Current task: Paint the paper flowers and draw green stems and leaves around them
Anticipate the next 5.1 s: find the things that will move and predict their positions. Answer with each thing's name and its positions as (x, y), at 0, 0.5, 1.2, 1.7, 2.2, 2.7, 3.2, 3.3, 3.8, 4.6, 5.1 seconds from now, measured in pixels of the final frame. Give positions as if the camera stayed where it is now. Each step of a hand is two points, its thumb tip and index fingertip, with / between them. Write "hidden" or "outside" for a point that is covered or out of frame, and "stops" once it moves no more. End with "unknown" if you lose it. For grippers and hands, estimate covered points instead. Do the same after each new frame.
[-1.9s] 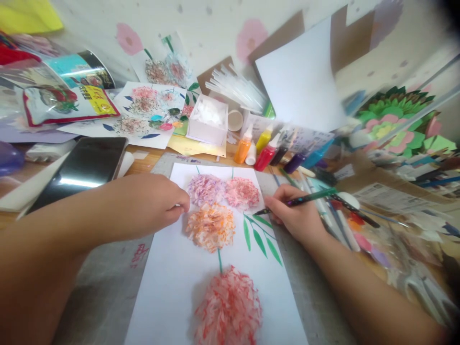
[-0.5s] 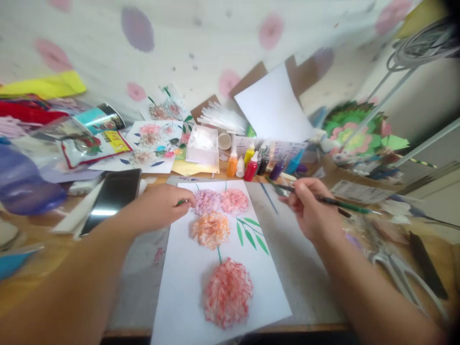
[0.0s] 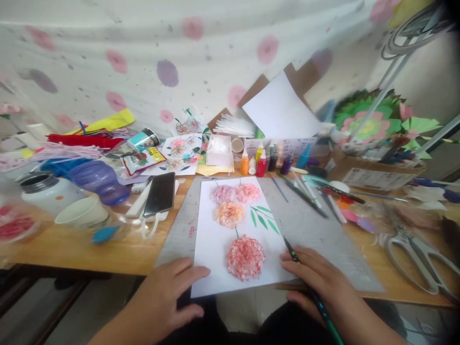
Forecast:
black and green brush pen: (310, 290) (338, 283) (325, 264) (335, 270) (329, 262) (330, 259) (326, 269) (326, 271) (321, 273) stops
white sheet with paper flowers: (236, 231) (242, 224) stops
left hand: (197, 300)/(206, 276) (211, 278)/(216, 286) (210, 269)/(215, 265) (216, 262)/(217, 262) (217, 260)/(217, 261) (216, 260)/(219, 261) (211, 263)/(214, 262) (212, 262)/(215, 262) (211, 262)/(214, 262) (211, 262)/(215, 262) (217, 260)/(218, 262)
right hand: (290, 289)/(282, 266) (310, 265)/(297, 240) (295, 245)/(293, 241) (301, 252)/(301, 256) (299, 248)/(302, 258) (300, 244)/(303, 253) (303, 255)/(301, 261) (300, 259)/(300, 264) (295, 260)/(298, 268) (295, 257)/(297, 262) (298, 255)/(300, 263)

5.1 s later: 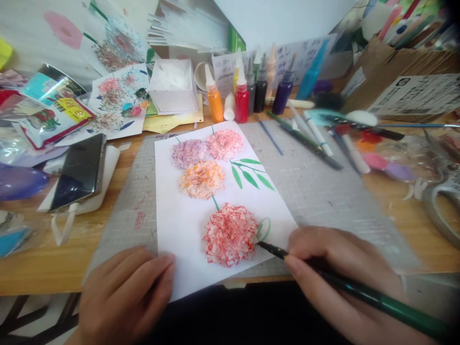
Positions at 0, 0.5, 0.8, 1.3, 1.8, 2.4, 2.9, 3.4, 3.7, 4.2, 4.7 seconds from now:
black and green brush pen: (342, 284) (351, 274) (337, 297) (340, 287) (343, 286) (342, 281) (339, 273) (331, 273) (340, 266) (347, 267) (342, 269)
right hand: (294, 250)/(298, 267) (299, 243)/(302, 258) (294, 260)/(294, 277) (300, 258)/(300, 272) (300, 257)/(298, 269) (303, 247)/(303, 261) (301, 243)/(305, 259) (293, 244)/(297, 257) (297, 243)/(302, 257) (299, 237)/(301, 251) (300, 243)/(301, 255)

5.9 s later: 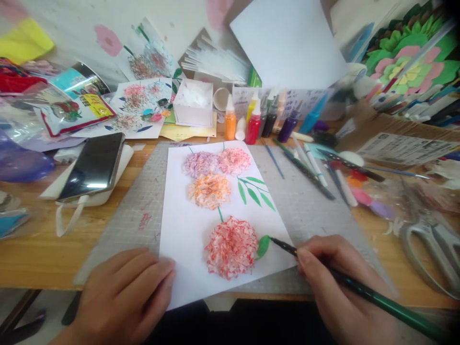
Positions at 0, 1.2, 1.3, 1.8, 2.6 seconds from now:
black and green brush pen: (344, 280) (342, 278) (346, 282) (339, 272) (353, 268)
left hand: (165, 273)/(172, 270) (166, 270)/(173, 272) (167, 269)/(172, 272) (165, 270)/(172, 274) (159, 274)/(164, 281)
right hand: (304, 253)/(306, 267) (298, 249)/(301, 265) (299, 252)/(301, 268) (300, 243)/(302, 259) (318, 241)/(315, 244)

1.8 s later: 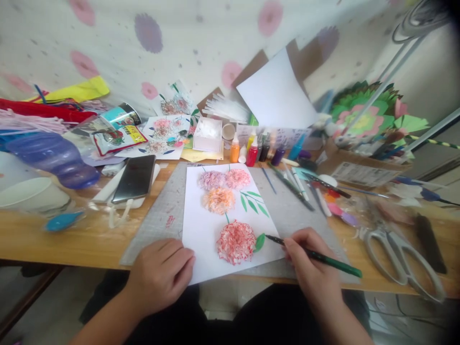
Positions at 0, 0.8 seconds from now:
right hand: (286, 236)/(289, 249) (297, 232)/(297, 238)

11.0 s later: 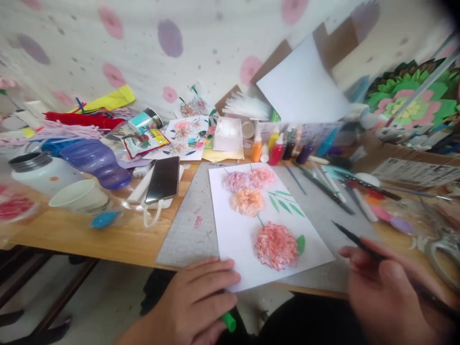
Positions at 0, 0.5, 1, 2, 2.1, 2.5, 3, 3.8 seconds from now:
black and green brush pen: (399, 271) (279, 295) (283, 290) (258, 294) (259, 294) (289, 306) (315, 300) (347, 293)
white sheet with paper flowers: (259, 218) (258, 216) (257, 215) (257, 215) (257, 215) (257, 215) (259, 215) (261, 228)
green pen cap: (229, 321) (224, 309) (224, 307) (224, 306) (223, 306) (224, 303) (227, 301) (237, 339)
left hand: (223, 314)/(236, 299) (217, 311)/(233, 291) (216, 309)/(232, 290) (213, 304)/(232, 289) (213, 304)/(232, 289) (215, 301)/(232, 287) (218, 301)/(234, 289) (232, 329)/(244, 301)
right hand: (383, 259)/(367, 245) (280, 285)/(277, 291) (273, 279)/(271, 284) (256, 280)/(251, 288) (254, 280)/(249, 287) (280, 289)/(277, 298) unknown

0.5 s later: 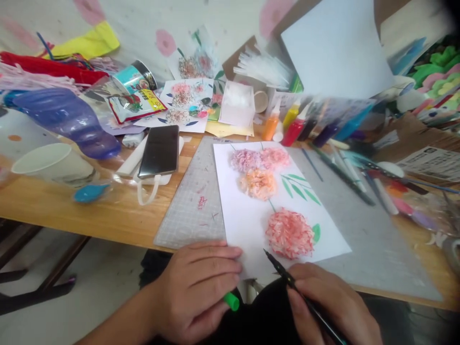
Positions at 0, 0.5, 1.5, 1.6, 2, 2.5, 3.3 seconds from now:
black and green brush pen: (305, 299) (305, 290) (276, 292) (276, 293) (311, 307) (336, 299) (363, 289)
white sheet with paper flowers: (271, 203) (270, 202) (270, 202) (270, 202) (270, 202) (272, 202) (272, 216)
green pen cap: (231, 301) (231, 299) (231, 297) (231, 297) (231, 294) (234, 293) (250, 338)
left hand: (223, 302)/(241, 282) (223, 301)/(241, 282) (219, 295)/(241, 281) (219, 294)/(241, 281) (220, 291)/(240, 279) (224, 292)/(244, 281) (245, 329)/(257, 296)
right hand: (304, 286)/(304, 296) (291, 275)/(291, 282) (272, 276)/(267, 285) (269, 275)/(265, 284) (298, 286)/(297, 297) unknown

